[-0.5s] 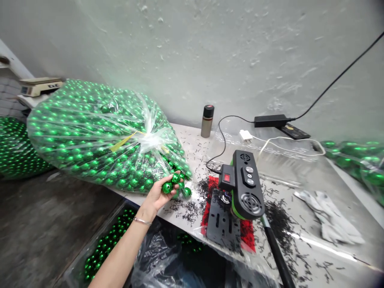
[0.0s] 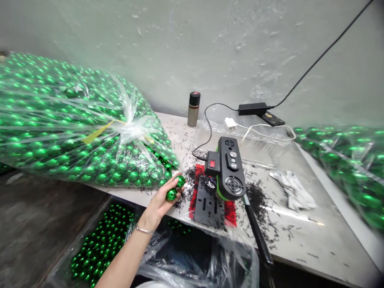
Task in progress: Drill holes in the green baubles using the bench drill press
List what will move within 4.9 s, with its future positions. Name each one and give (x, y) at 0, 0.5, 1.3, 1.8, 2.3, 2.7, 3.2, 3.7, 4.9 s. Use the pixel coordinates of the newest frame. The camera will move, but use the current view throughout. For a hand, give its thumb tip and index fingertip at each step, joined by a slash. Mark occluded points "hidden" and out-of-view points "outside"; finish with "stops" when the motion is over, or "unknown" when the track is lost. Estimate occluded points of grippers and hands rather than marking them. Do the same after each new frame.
shiny green bauble: (172, 194) hidden hidden hidden hidden (174, 254) (190, 209) (210, 201) (213, 203)
shiny green bauble: (180, 182) (205, 198) (212, 201) (213, 202) (212, 201) (192, 243) hidden hidden hidden
left hand: (180, 180)/(181, 173) (208, 204)/(207, 192) (215, 207)/(212, 196) (215, 208)/(212, 196) (215, 209)/(212, 196) (188, 235)/(187, 244) (191, 203)/(195, 201) (212, 205)/(211, 194) (216, 207)/(213, 196)

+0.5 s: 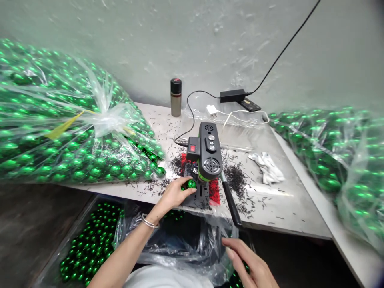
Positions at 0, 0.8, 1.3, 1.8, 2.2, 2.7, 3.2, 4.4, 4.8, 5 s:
shiny green bauble: hidden hidden hidden hidden (165, 238) (176, 195) (196, 186) (199, 187) (179, 222) hidden
shiny green bauble: (191, 184) (198, 186) (199, 186) (198, 185) (182, 226) hidden hidden hidden hidden hidden
left hand: (194, 188)/(193, 178) (201, 190)/(198, 181) (201, 191)/(198, 181) (201, 192)/(198, 182) (178, 219)/(178, 228) (176, 189)/(182, 187) (198, 189)/(197, 179) (202, 190)/(199, 181) (184, 205)/(179, 185) (164, 168)/(165, 167)
right hand: (227, 251)/(218, 240) (217, 208)/(212, 208) (214, 214)/(210, 215) (222, 204)/(216, 212) (228, 196)/(217, 200) (226, 196)/(215, 201) (222, 198)/(213, 205) (217, 208)/(211, 212) (226, 196)/(218, 209) (225, 197)/(217, 211)

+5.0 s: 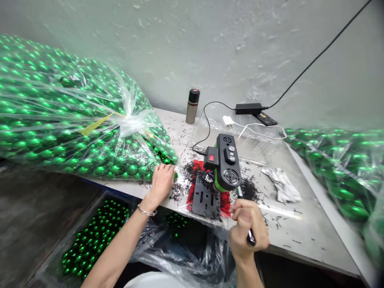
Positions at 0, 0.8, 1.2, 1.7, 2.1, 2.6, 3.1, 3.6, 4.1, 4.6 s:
shiny green bauble: (175, 176) (193, 183) (206, 193) (209, 195) (209, 195) (206, 196) hidden hidden hidden hidden
shiny green bauble: hidden hidden hidden hidden hidden hidden hidden (174, 162) (186, 183) (188, 193)
shiny green bauble: hidden hidden hidden hidden hidden hidden hidden hidden (176, 195) (178, 208)
left hand: (177, 173)/(178, 171) (195, 182)/(195, 174) (206, 197)/(207, 188) (211, 200)/(209, 189) (212, 200)/(210, 190) (209, 205)/(207, 192) unknown
right hand: (242, 209)/(233, 222) (238, 210)/(230, 221) (235, 212)/(228, 220) (233, 218)/(224, 221) (231, 221)/(221, 220) (244, 208)/(235, 220) (242, 208)/(233, 221) (240, 210)/(232, 221) (240, 211)/(230, 221) (243, 208)/(239, 205)

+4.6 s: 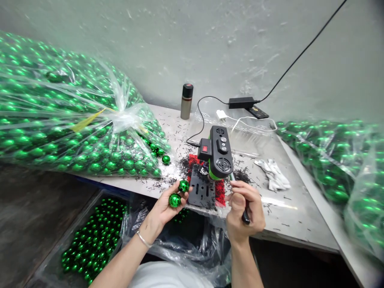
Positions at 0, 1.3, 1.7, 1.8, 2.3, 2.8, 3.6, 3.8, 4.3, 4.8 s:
shiny green bauble: (175, 200) (172, 202) (178, 201) (180, 201) (189, 201) (189, 201) (204, 186) stops
left hand: (180, 183)/(184, 185) (172, 194)/(176, 190) (178, 195)/(183, 188) (180, 195)/(186, 188) (186, 201)/(188, 192) (195, 204)/(193, 194) (206, 190)/(204, 182) stops

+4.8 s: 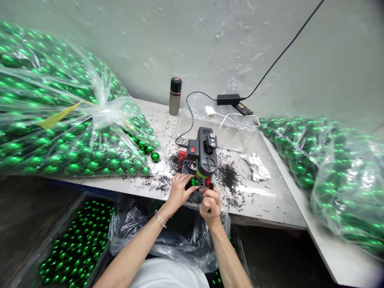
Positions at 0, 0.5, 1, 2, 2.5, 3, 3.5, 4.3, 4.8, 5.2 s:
shiny green bauble: (195, 182) (179, 213) hidden hidden hidden hidden hidden hidden hidden hidden
shiny green bauble: (155, 157) (155, 157) (159, 153) (193, 180) (194, 181) (195, 181) (181, 216) hidden hidden hidden
shiny green bauble: hidden hidden hidden hidden hidden hidden hidden hidden (172, 170) (188, 178)
left hand: (197, 184)/(195, 177) (178, 191)/(173, 175) (162, 154)/(159, 155) (194, 183)/(194, 176) (197, 185)/(195, 177) (197, 185)/(195, 177) (183, 224)/(184, 207) (155, 151)/(155, 147) (169, 166)/(172, 164) (189, 180)/(186, 173)
right hand: (207, 201)/(202, 203) (226, 186)/(215, 191) (222, 188)/(211, 194) (219, 192)/(211, 197) (212, 203)/(205, 204) (209, 200)/(204, 204) (226, 185)/(215, 197) (219, 189)/(213, 200) stops

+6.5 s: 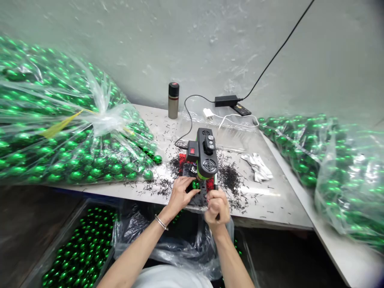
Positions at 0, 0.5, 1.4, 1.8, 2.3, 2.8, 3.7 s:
shiny green bauble: (196, 185) (184, 232) hidden hidden hidden hidden hidden
shiny green bauble: (158, 159) (158, 159) (184, 181) (185, 180) (189, 181) (195, 185) (195, 185)
left hand: (198, 187)/(196, 178) (166, 175)/(167, 166) (185, 178)/(184, 174) (190, 181)/(187, 176) (193, 181)/(190, 178) (199, 188)/(198, 180) (199, 186)/(198, 180)
right hand: (215, 201)/(208, 207) (219, 194)/(212, 206) (219, 194)/(212, 204) (219, 194)/(213, 205) (224, 188)/(216, 200) (222, 191)/(215, 202) (210, 201)/(205, 206)

